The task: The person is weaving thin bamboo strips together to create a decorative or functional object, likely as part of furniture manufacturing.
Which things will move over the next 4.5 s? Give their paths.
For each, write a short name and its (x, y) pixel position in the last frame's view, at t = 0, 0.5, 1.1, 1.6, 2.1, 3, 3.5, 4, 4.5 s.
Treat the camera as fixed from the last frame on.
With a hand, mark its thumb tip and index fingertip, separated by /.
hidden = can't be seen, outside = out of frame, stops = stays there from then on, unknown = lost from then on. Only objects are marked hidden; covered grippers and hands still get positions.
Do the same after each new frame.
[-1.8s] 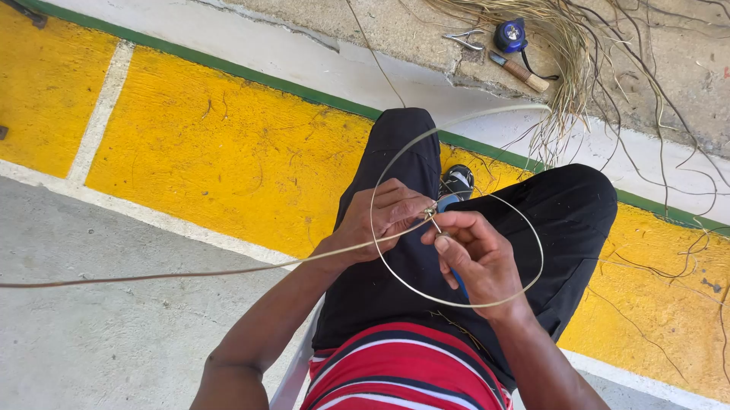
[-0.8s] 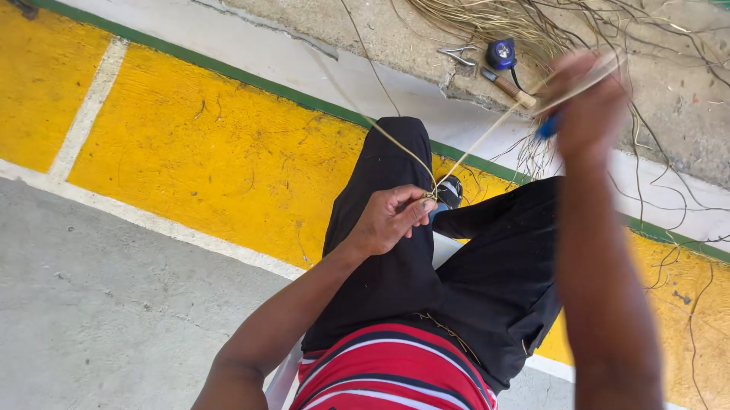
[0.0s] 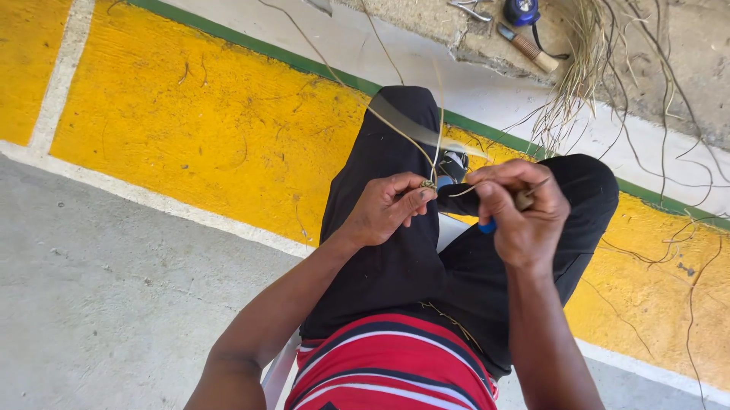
small woven bamboo knot with long strips: (429, 186) (425, 187) (426, 189) (429, 207) (434, 195) (418, 180) (425, 177) (422, 172) (424, 213)
awl with blue handle: (505, 212) (488, 209) (475, 200) (464, 192) (513, 131) (453, 191) (458, 202) stops
left hand: (429, 193)/(433, 198) (425, 195)/(430, 200) (425, 198)/(432, 198) (422, 211)/(431, 209) (427, 208)/(432, 210) (416, 168)/(427, 152) (417, 169)/(416, 167) (410, 169)/(412, 166) (417, 207)/(421, 202)
right hand: (487, 180)/(500, 173) (462, 183)/(468, 178) (434, 192)/(441, 184) (436, 202)/(432, 194) (503, 77)/(503, 79) (423, 189)/(430, 188) (430, 185)/(432, 183) (429, 179)/(429, 180) (439, 175)/(434, 175)

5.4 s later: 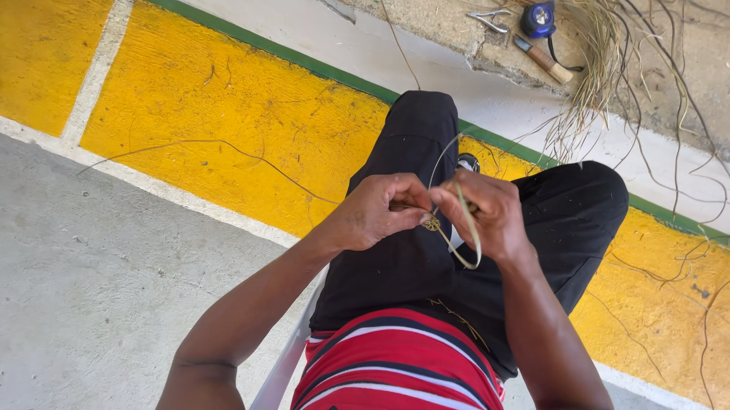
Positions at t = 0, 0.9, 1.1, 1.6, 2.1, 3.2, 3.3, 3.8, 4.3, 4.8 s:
small woven bamboo knot with long strips: (431, 223) (398, 168) (398, 169) (400, 173) (401, 183) (463, 280) (449, 242) (426, 205) (420, 206) (415, 198)
awl with blue handle: (462, 203) (428, 175) (427, 178) (434, 180) hidden hidden hidden (465, 215) (455, 224) (453, 222)
left hand: (425, 218)/(426, 212) (397, 170)/(400, 163) (395, 166)/(397, 159) (395, 178)/(398, 167) (397, 185)/(399, 174) (460, 267)/(474, 265) (450, 236)/(461, 220) (437, 173)/(429, 162) (420, 211)/(426, 198) (417, 206)/(414, 197)
right hand: (435, 192)/(447, 200) (403, 172)/(406, 162) (404, 175)/(407, 167) (407, 175)/(409, 164) (408, 190)/(408, 179) (497, 28)/(487, 39) (494, 69)/(488, 88) (432, 213)/(432, 208) (426, 213)/(422, 209) (441, 233)/(440, 201)

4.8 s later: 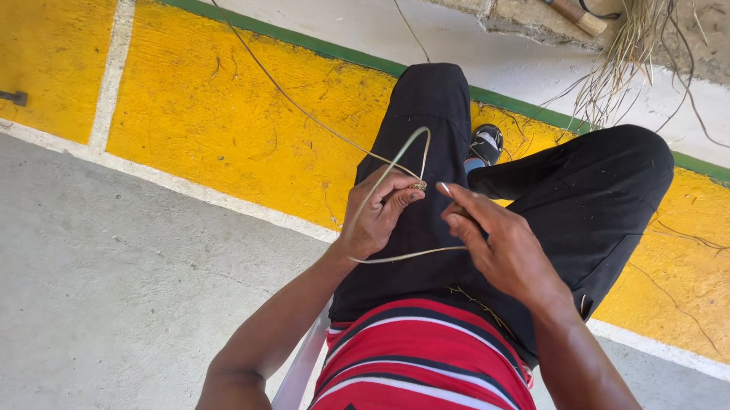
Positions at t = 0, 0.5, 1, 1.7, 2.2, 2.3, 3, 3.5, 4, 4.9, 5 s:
small woven bamboo knot with long strips: (420, 186) (421, 186) (420, 185) (415, 177) (416, 179) (416, 179) (414, 181) (423, 181) (425, 168) stops
awl with blue handle: (461, 210) (453, 225) (448, 220) (454, 213) (450, 221) (450, 220) (447, 214) (448, 216) (482, 181) (574, 189) (510, 196)
left hand: (421, 194)/(419, 184) (419, 195)/(418, 186) (418, 198)/(420, 184) (421, 187)/(413, 174) (418, 189)/(413, 177) (417, 190)/(413, 177) (412, 195)/(418, 176) (420, 194)/(421, 179) (421, 177)/(420, 166) (425, 176)/(426, 171) (427, 178)/(428, 171)
right hand: (448, 222)/(446, 187) (432, 227)/(432, 195) (433, 227)/(431, 200) (436, 219)/(438, 185) (432, 217)/(430, 186) (433, 217)/(430, 188) (430, 219)/(429, 187) (433, 219)/(439, 195) (462, 179)/(466, 168) (561, 134)/(587, 100) (496, 157)/(511, 138)

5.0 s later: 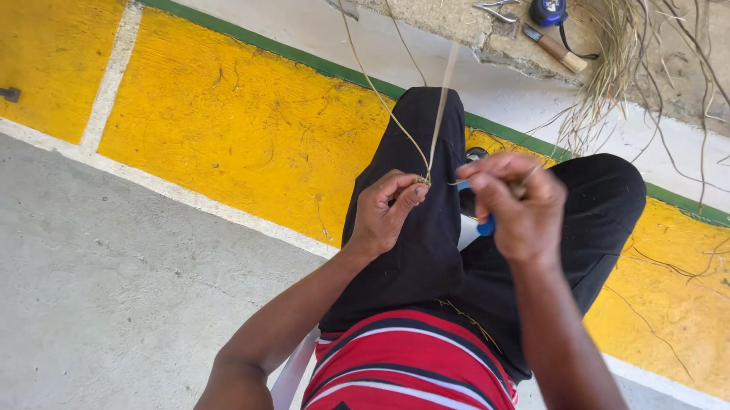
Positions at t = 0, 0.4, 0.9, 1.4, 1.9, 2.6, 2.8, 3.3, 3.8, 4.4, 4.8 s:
small woven bamboo knot with long strips: (423, 181) (422, 181) (420, 186) (420, 205) (444, 209) (452, 198) (455, 194) (450, 190) (443, 209) (435, 235) (448, 243)
awl with blue handle: (502, 207) (478, 201) (466, 194) (455, 189) (519, 109) (489, 214) (490, 214) (480, 217) (486, 211) (475, 213) (479, 251)
left hand: (424, 190)/(425, 184) (422, 193)/(424, 185) (421, 196)/(421, 188) (413, 211)/(423, 202) (433, 215)/(443, 210) (449, 195)/(459, 181) (453, 187)/(455, 177) (443, 183)/(447, 181) (435, 202)/(441, 199) (430, 229)/(435, 227) (440, 240)/(454, 234)
right hand: (489, 171)/(503, 154) (448, 187)/(451, 180) (427, 194)/(430, 183) (428, 198)/(421, 188) (511, 63)/(508, 75) (454, 211)/(453, 204) (455, 203)/(454, 202) (451, 198)/(446, 194) (458, 199)/(452, 200) (446, 199)/(452, 209) (455, 206)/(447, 219)

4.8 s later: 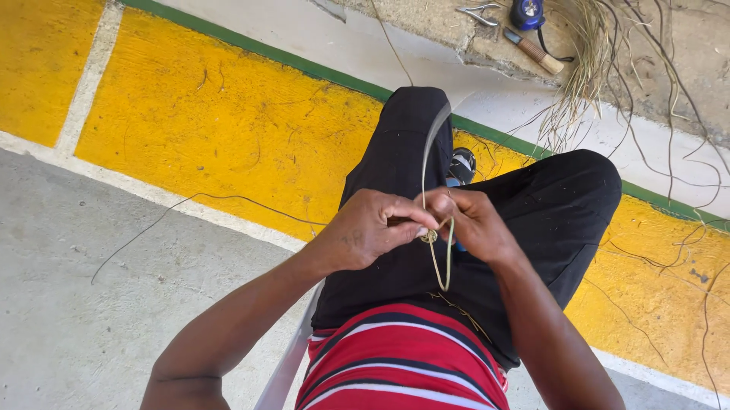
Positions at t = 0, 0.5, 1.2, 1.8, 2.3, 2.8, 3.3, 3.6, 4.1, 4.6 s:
small woven bamboo knot with long strips: (429, 235) (437, 231) (428, 224) (422, 190) (412, 194) (410, 192) (407, 195) (406, 198) (406, 189) (397, 177)
awl with blue handle: (460, 243) (464, 230) (464, 180) (454, 213) (448, 221) (438, 219) (436, 224) (435, 227) (439, 219) (449, 208)
left hand: (421, 231)/(435, 225) (427, 226)/(438, 220) (425, 218)/(436, 203) (417, 199)/(407, 178) (410, 203)/(414, 195) (412, 204)/(409, 194) (408, 208)/(405, 199) (407, 210)/(406, 197) (407, 202)/(405, 188) (399, 190)/(397, 182)
right hand: (435, 198)/(428, 211) (441, 185)/(433, 201) (442, 156)/(441, 177) (431, 196)/(430, 191) (423, 200)/(425, 199) (422, 223)/(424, 200) (422, 225)/(420, 203) (425, 227)/(420, 205) (419, 221)/(425, 202) (440, 210)/(440, 189)

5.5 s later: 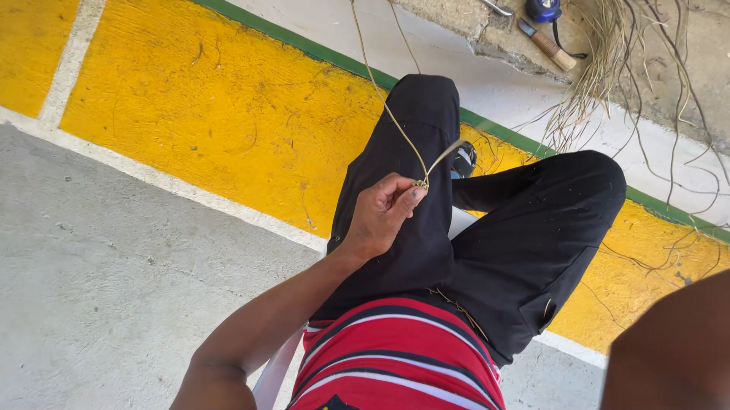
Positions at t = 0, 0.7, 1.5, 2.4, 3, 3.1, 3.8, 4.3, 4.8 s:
small woven bamboo knot with long strips: (421, 184) (420, 194) (418, 198) (462, 198) (471, 207) (469, 204) (457, 190) (449, 233) (433, 228)
awl with blue handle: hidden (468, 206) (467, 212) (497, 217) (505, 230) (501, 227) (481, 221) (480, 192) (477, 204)
left hand: (421, 193)/(422, 195) (422, 202)/(422, 204) (412, 204)/(420, 201) (458, 205)/(451, 205) (474, 196)/(475, 192) (473, 194)/(475, 189) (451, 184)/(456, 175) (441, 228)/(451, 225) (426, 223)/(432, 215)

